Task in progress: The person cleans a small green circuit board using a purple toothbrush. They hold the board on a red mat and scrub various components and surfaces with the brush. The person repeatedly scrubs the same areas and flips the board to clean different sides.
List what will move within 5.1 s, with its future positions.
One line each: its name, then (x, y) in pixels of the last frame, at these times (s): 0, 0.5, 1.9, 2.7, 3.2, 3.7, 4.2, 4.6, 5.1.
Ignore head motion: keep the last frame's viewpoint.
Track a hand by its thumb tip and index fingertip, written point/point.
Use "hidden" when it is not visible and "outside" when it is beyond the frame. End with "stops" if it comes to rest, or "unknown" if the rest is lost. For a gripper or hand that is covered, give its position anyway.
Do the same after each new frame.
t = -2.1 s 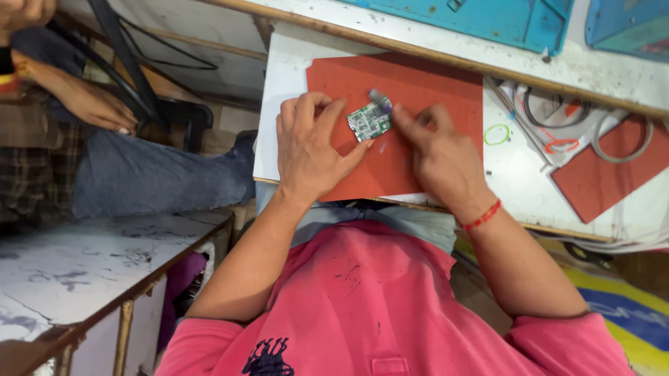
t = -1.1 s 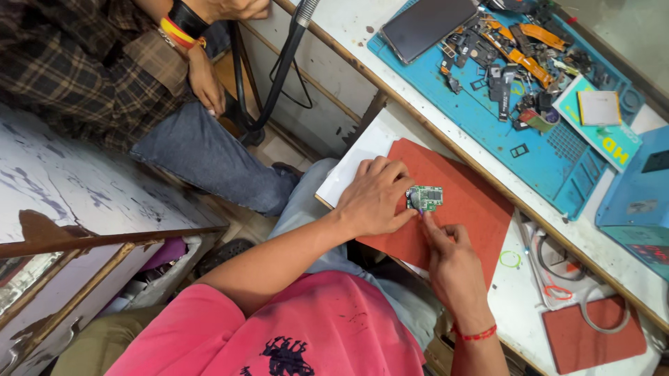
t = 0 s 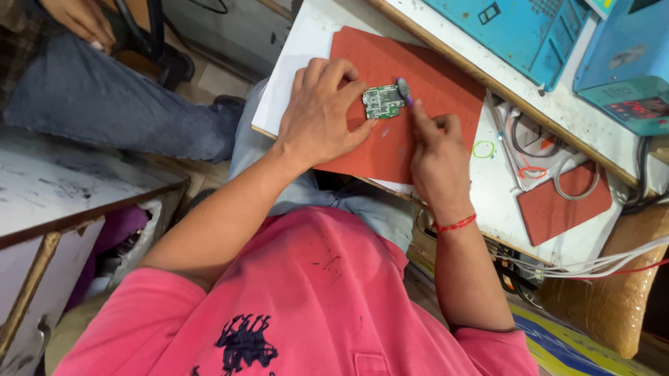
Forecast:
purple toothbrush: (409, 101) (405, 108) (405, 101) (404, 94) (396, 97) (400, 93) (390, 104) (396, 105) (399, 105)
right hand: (422, 149)/(409, 114) (419, 146)/(405, 110) (419, 137)/(413, 104) (412, 141)/(398, 106) (410, 143)/(396, 104) (410, 132)/(398, 98) (409, 144)/(394, 109) (418, 135)/(404, 102) (426, 132)/(401, 107)

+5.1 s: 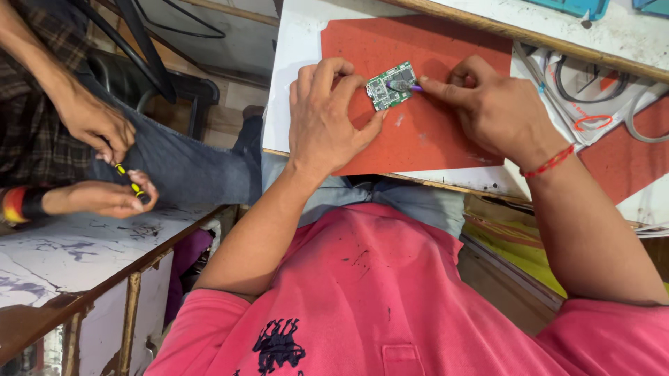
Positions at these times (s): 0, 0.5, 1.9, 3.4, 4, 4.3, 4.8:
purple toothbrush: (415, 88) (420, 87) (388, 92) (419, 78) (392, 95) (414, 79) (410, 89)
right hand: (453, 108)/(417, 90) (468, 98)/(422, 86) (421, 133)/(396, 96) (432, 130)/(413, 91) (426, 118)/(408, 84) (434, 126)/(410, 88) (436, 129)/(412, 95)

